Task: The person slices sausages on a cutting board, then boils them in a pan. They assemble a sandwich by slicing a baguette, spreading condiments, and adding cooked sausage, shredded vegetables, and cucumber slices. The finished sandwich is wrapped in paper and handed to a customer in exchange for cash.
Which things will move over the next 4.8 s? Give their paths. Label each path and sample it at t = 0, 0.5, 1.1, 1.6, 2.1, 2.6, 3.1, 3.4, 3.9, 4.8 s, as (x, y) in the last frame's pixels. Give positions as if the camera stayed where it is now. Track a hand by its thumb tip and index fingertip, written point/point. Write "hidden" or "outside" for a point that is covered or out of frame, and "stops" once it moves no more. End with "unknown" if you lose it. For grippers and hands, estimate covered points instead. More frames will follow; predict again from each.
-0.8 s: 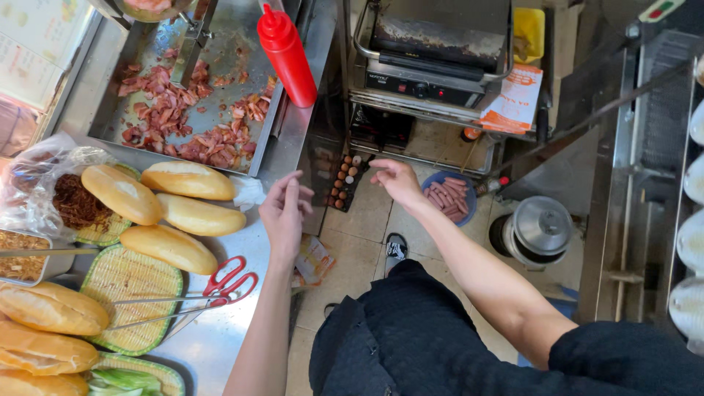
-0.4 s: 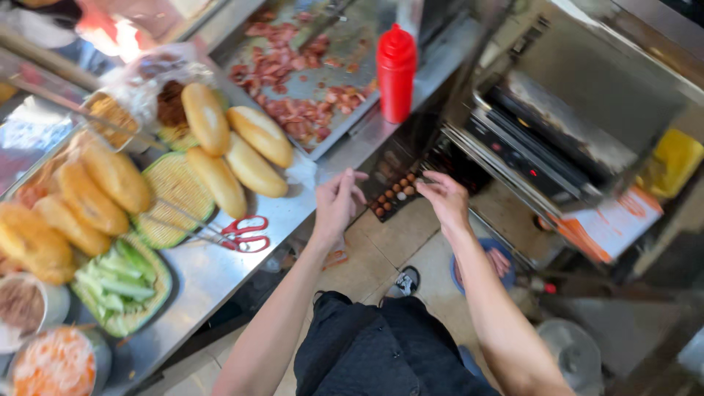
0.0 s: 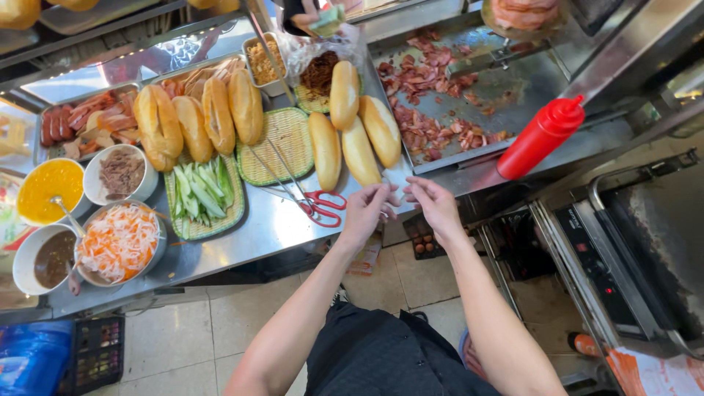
green banknote: (328, 20) (351, 55) (347, 64) (209, 243) (161, 322) (109, 354) hidden hidden hidden hidden
metal cash drawer: hidden hidden hidden (130, 306) (137, 311) (148, 325) (138, 334) stops
pink banknote: hidden hidden hidden hidden (170, 297) (170, 297) (170, 297) (164, 306) (130, 374) (108, 390)
left hand: (385, 186)/(396, 190) (354, 176)/(345, 144) (282, 174)/(306, 183) (138, 300)/(137, 307) (146, 326)/(154, 321) (173, 366)/(183, 353) (126, 390)/(125, 384) (131, 345)/(141, 344) (109, 378)/(112, 371) (110, 385)/(108, 379)
right hand: (414, 186)/(408, 178) (357, 54)/(360, 63) (354, 61)/(352, 66) (236, 233)/(238, 238) (199, 306)/(200, 302) (152, 329)/(153, 322) (177, 304)/(181, 284) (151, 317)/(159, 312) (210, 313)/(208, 302) (166, 317)/(180, 307)

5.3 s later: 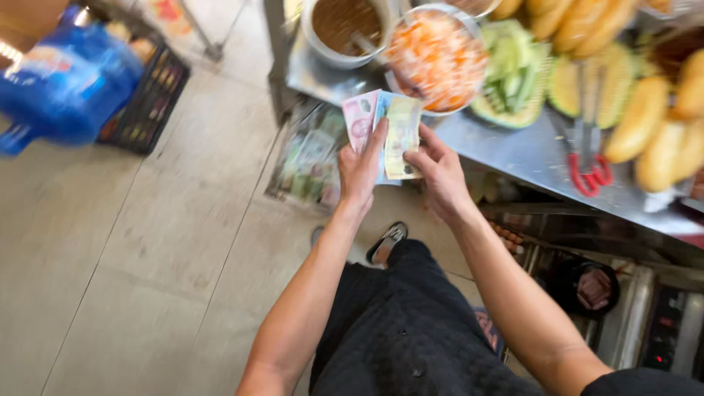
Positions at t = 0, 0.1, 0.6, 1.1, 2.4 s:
pink banknote: (360, 121) (405, 120) (574, 176) hidden hidden
blue banknote: (382, 126) (433, 126) (643, 126) outside hidden
yellowish banknote: (403, 137) (453, 136) (651, 143) outside hidden
left hand: (385, 133)/(382, 125) (448, 129)/(442, 116) (661, 103)/(651, 123) outside/(693, 121) (604, 44)/(587, 31)
right hand: (407, 155)/(405, 125) (458, 146)/(460, 118) (655, 138)/(640, 132) outside (669, 128)/(656, 121)

